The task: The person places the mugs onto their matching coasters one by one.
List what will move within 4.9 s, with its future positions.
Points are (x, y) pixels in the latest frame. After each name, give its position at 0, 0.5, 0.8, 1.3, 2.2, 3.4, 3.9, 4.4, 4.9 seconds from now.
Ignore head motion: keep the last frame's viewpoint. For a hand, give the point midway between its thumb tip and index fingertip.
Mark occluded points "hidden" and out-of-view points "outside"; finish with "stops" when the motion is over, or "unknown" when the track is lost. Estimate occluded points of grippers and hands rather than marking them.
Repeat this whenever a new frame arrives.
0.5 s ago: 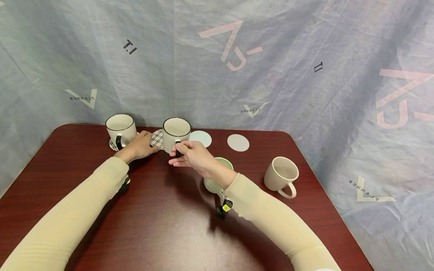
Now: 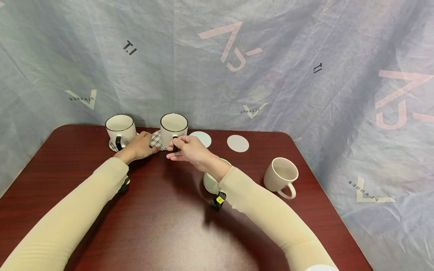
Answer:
white mug with black rim and handle: (174, 130) (170, 127) (168, 127) (165, 125) (165, 127) stops
right hand: (172, 144) (168, 139) (165, 138) (162, 136) (162, 137) (159, 138) (158, 138) (159, 138) (161, 138)

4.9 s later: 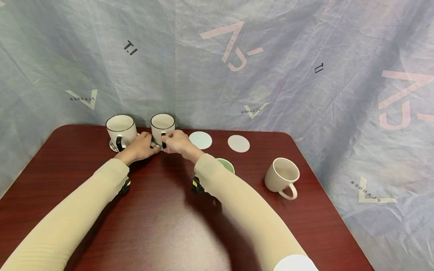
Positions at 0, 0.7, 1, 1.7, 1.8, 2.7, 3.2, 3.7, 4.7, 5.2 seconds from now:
left hand: (154, 141) (153, 141) (154, 139) (155, 133) (157, 132) (182, 138) (189, 140) (192, 140) stops
right hand: (162, 138) (177, 131) (191, 130) (213, 139) (216, 140) (237, 155) (243, 165) (242, 172) (241, 177) (241, 178)

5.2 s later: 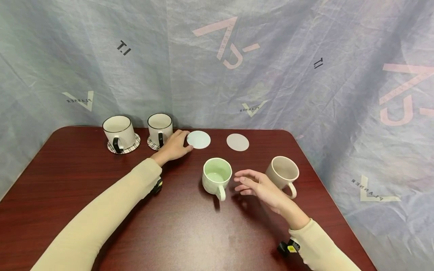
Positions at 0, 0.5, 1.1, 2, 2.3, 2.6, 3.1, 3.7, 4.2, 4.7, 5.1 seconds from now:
right hand: (238, 178) (239, 179) (239, 180) (237, 182) (236, 183) (235, 184) (232, 187) (227, 191) (225, 192) (223, 192) (221, 192)

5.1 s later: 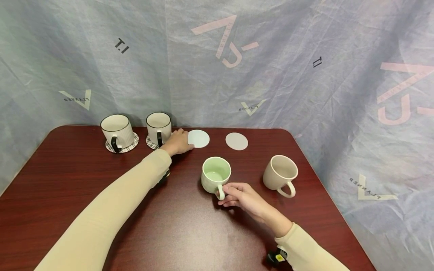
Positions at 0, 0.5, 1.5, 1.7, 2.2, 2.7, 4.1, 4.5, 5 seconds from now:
light green mug: (216, 175) (216, 175) (216, 175) (216, 175) (216, 174) (216, 173) (216, 151) (214, 144) (210, 137)
right hand: (220, 191) (219, 191) (216, 191) (216, 191) (216, 191) (218, 190) (219, 166) (217, 157) (213, 150)

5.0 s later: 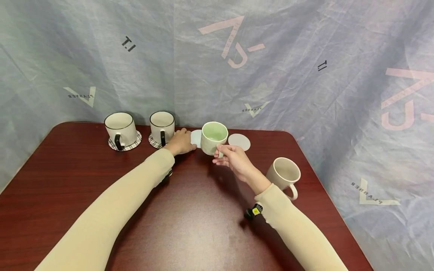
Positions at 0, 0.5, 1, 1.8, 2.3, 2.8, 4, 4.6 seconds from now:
light green mug: (214, 138) (211, 132) (210, 129) (204, 127) stops
right hand: (217, 150) (213, 143) (212, 139) (206, 135) stops

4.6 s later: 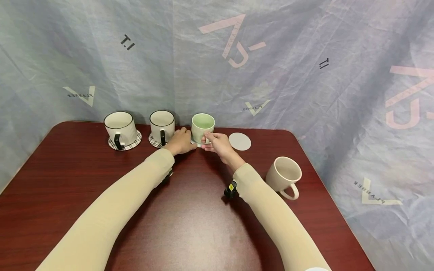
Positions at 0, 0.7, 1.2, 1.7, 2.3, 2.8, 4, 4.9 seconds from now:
left hand: (192, 138) (193, 138) (193, 140) (194, 142) (202, 147) (207, 151) (223, 151) (231, 148)
right hand: (204, 136) (210, 135) (220, 138) (231, 143) (242, 153) (250, 161) (265, 180) (300, 187)

